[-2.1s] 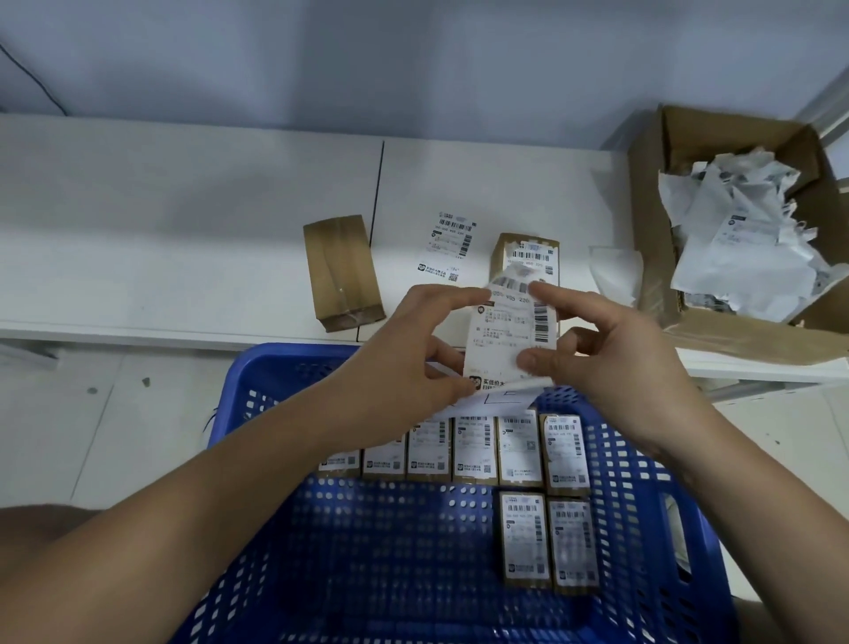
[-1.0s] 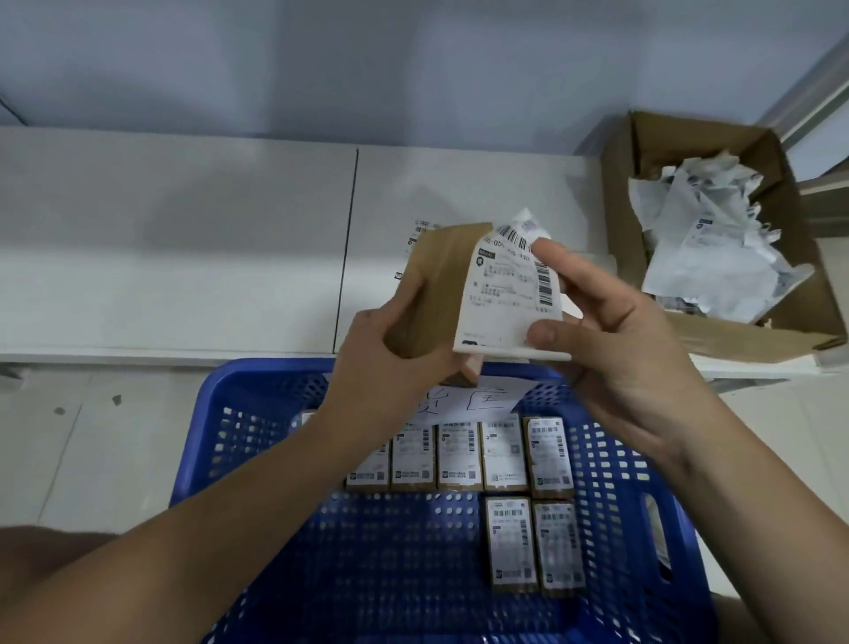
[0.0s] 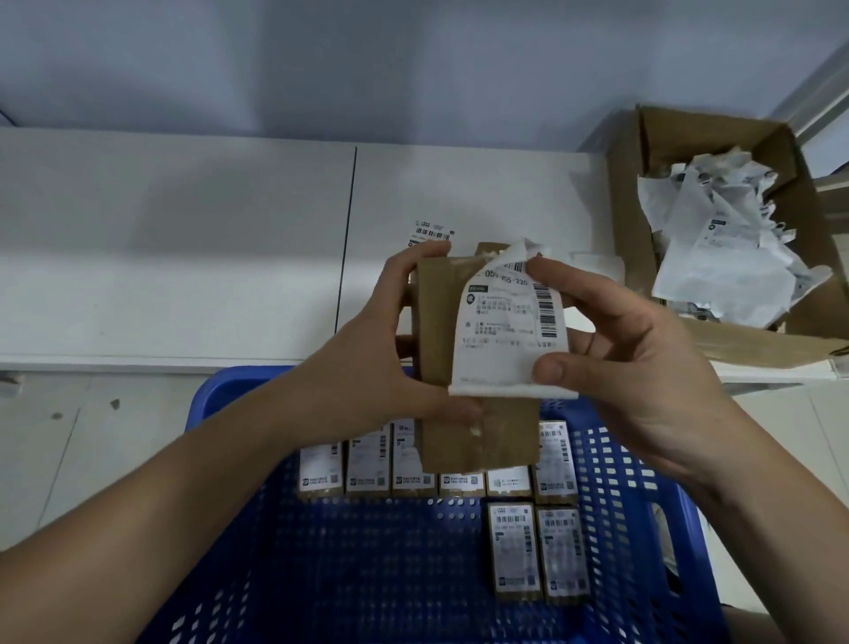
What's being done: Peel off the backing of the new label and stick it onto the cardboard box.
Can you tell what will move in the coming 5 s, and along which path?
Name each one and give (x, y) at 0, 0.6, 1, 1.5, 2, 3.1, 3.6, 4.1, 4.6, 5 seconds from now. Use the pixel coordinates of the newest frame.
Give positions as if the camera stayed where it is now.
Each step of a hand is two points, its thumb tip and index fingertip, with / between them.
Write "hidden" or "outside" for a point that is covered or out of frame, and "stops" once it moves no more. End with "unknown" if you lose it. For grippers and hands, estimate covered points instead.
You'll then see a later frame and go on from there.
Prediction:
new white shipping label: (509, 329) (488, 355) (485, 351) (483, 353) (481, 354) (485, 356) (484, 374) (471, 347) (475, 347) (468, 322)
small taped cardboard box: (478, 361) (478, 360) (477, 361) (476, 359) (476, 361) (478, 360) (474, 372) (469, 361) (465, 351) (456, 329)
left hand: (482, 415)/(457, 242) (444, 315)/(459, 265) (441, 288)/(455, 270) (429, 273)/(455, 267) (426, 271)/(457, 270) (452, 288)/(453, 272) (453, 305)/(453, 290) (439, 276)/(435, 273) (450, 284)/(432, 266) (438, 267)/(420, 249)
right hand: (549, 384)/(529, 276) (520, 372)/(505, 296) (515, 367)/(508, 292) (509, 367)/(507, 290) (503, 369)/(500, 293) (513, 383)/(520, 301) (502, 391)/(477, 306) (512, 390)/(507, 286) (515, 405)/(513, 302) (510, 381)/(511, 320)

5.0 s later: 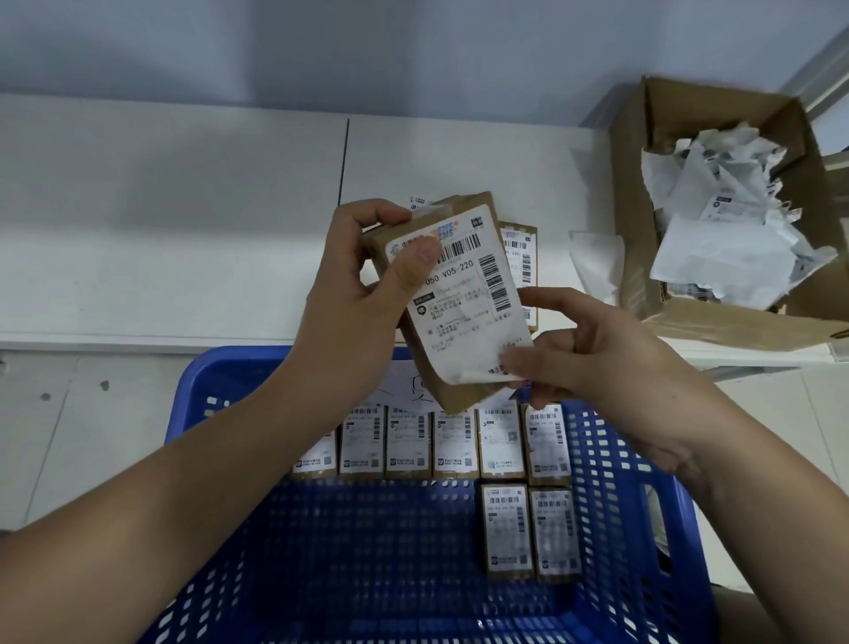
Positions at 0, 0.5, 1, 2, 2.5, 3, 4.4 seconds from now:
new white shipping label: (462, 297) (468, 299) (486, 310) (465, 305) (455, 296) (453, 297) (534, 282)
small taped cardboard box: (448, 303) (453, 295) (467, 282) (452, 305) (446, 297) (446, 297) (534, 283)
left hand: (430, 237)/(411, 218) (428, 234)/(408, 218) (454, 269)/(430, 228) (464, 289)/(401, 243) (471, 304)/(405, 220) (469, 290)/(404, 217) (508, 370)/(476, 240)
right hand: (504, 359)/(507, 297) (490, 387)/(510, 309) (479, 371)/(505, 320) (489, 335)/(503, 355) (484, 344)/(493, 354) (482, 347)/(530, 336) (523, 388)/(513, 310)

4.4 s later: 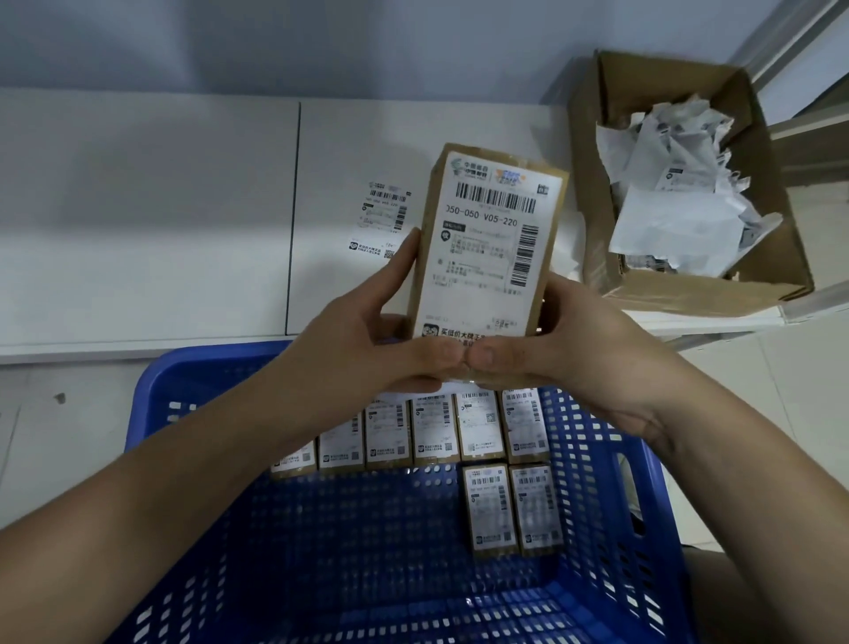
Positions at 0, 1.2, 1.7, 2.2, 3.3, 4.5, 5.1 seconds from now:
new white shipping label: (486, 259) (471, 325) (478, 339) (495, 397) (469, 305) (443, 267) (447, 261)
small taped cardboard box: (486, 260) (467, 333) (474, 344) (489, 398) (469, 310) (445, 273) (449, 267)
left hand: (463, 350)/(426, 219) (462, 373)/(442, 208) (472, 383)/(454, 221) (490, 430)/(480, 275) (461, 357)/(427, 196) (428, 351)/(373, 173) (434, 346)/(383, 172)
right hand: (478, 367)/(469, 290) (527, 254)/(508, 243) (466, 321)/(517, 273) (487, 278)/(527, 304) (495, 269)/(517, 251) (458, 362)/(494, 203) (458, 359)/(495, 195)

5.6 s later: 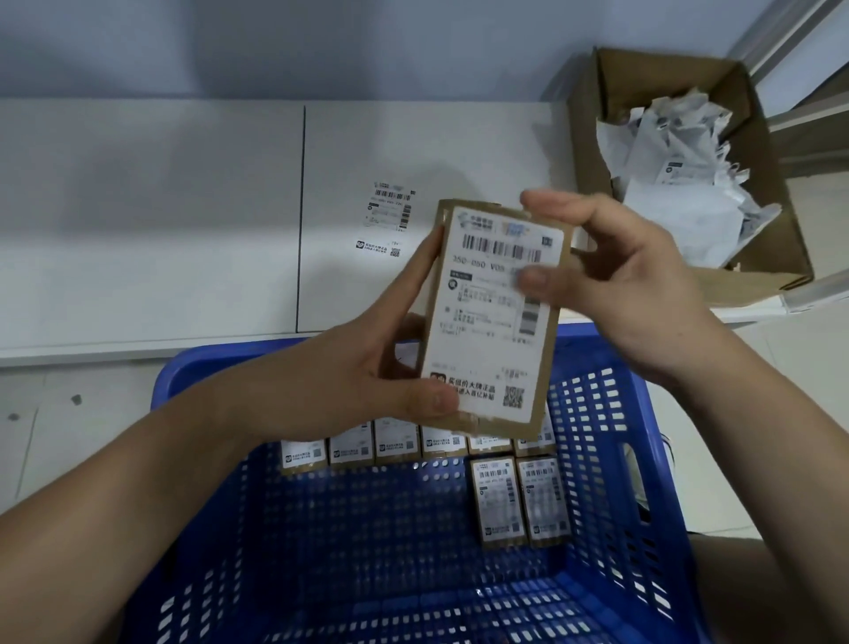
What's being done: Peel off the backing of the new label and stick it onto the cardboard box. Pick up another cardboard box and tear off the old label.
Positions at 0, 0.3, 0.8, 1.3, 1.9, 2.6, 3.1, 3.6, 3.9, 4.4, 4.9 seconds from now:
new white shipping label: (492, 313) (477, 283) (429, 348) (393, 335) (259, 250) stops
small taped cardboard box: (492, 319) (477, 287) (435, 352) (399, 339) (266, 269) (261, 259) stops
small cardboard box with label residue: (465, 254) (465, 254) (465, 254) (465, 254) (465, 254) (465, 256) (454, 402) (444, 385) (456, 381) (466, 429) (481, 413)
old torn shipping label: (469, 250) (469, 250) (469, 250) (469, 250) (469, 250) (472, 246) (476, 402) (460, 389) (472, 388) (481, 435) (494, 422)
left hand: (458, 397)/(447, 216) (456, 366)/(428, 195) (392, 264)/(410, 248) (444, 315)/(381, 221) (307, 282)/(251, 200) (329, 263)/(298, 205) (440, 400)/(371, 258) (442, 352)/(419, 270) (461, 345)/(435, 269) (495, 407)/(486, 299) (486, 405)/(478, 299)
right hand: (527, 284)/(526, 221) (527, 264)/(524, 190) (457, 399)/(457, 250) (407, 416)/(443, 278) (423, 342)/(438, 260) (424, 284)/(472, 219) (421, 478)/(476, 318) (423, 488)/(463, 315) (490, 350)/(487, 271) (516, 345)/(508, 340) (516, 337)/(509, 315)

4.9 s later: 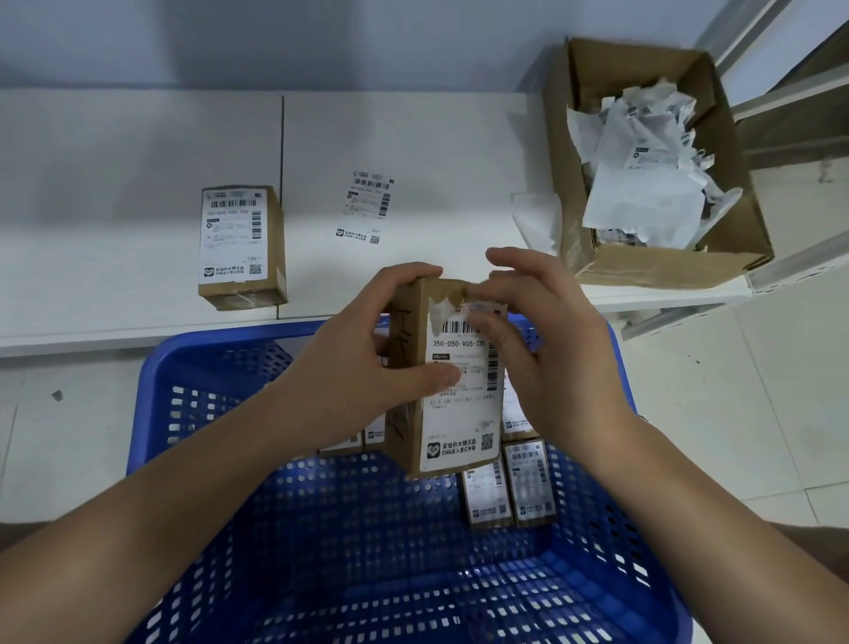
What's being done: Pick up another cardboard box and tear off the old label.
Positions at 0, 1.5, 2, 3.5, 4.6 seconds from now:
small cardboard box with label residue: (447, 377) (409, 323) (441, 368) (411, 290) (420, 376)
old torn shipping label: (462, 388) (428, 353) (459, 381) (448, 341) (466, 383)
left hand: (455, 374)/(446, 273) (392, 266)/(372, 241) (433, 302)/(421, 282) (396, 264)/(349, 241) (445, 327)/(443, 309)
right hand: (484, 310)/(478, 289) (458, 348)/(458, 348) (474, 318)/(502, 306) (479, 340)/(475, 292) (477, 335)/(471, 324)

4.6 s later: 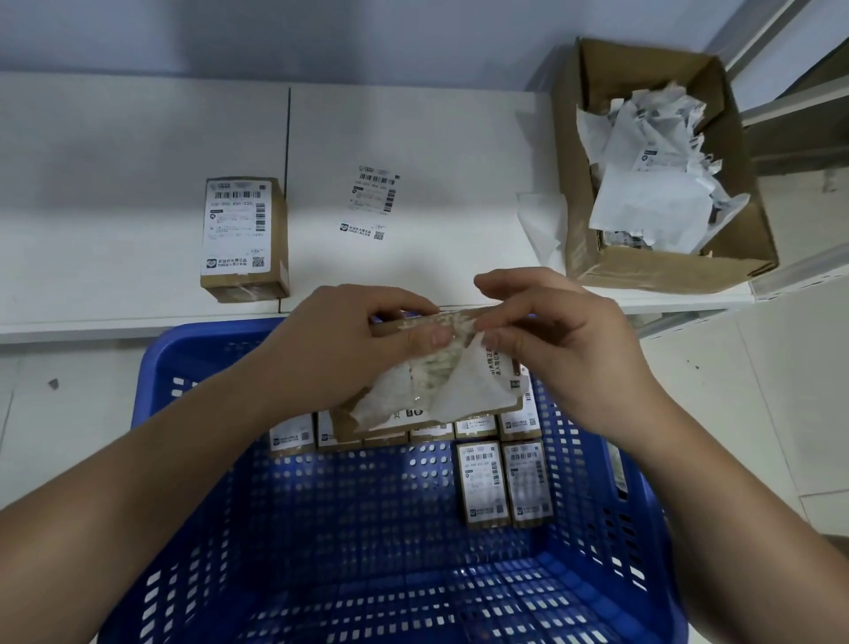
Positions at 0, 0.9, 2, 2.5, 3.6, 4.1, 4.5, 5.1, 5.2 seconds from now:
small cardboard box with label residue: (424, 374) (432, 360) (408, 287) (409, 280) (469, 321) (454, 326) (447, 387) (451, 344) (433, 344)
old torn shipping label: (471, 382) (488, 340) (500, 298) (512, 290) (645, 196) (658, 202) stops
left hand: (451, 325)/(448, 307) (446, 312)/(433, 311) (413, 259)/(365, 259) (415, 254)/(367, 248) (471, 287)/(436, 271) (457, 279)/(425, 280) (453, 359)/(454, 307) (412, 395)/(417, 282) (387, 392)/(407, 291)
right hand: (482, 334)/(478, 323) (485, 321)/(488, 296) (507, 293)/(516, 292) (520, 293)/(524, 270) (618, 221)/(627, 213) (650, 216)/(666, 206) (476, 381)/(471, 267) (479, 357)/(509, 278) (458, 398)/(494, 294)

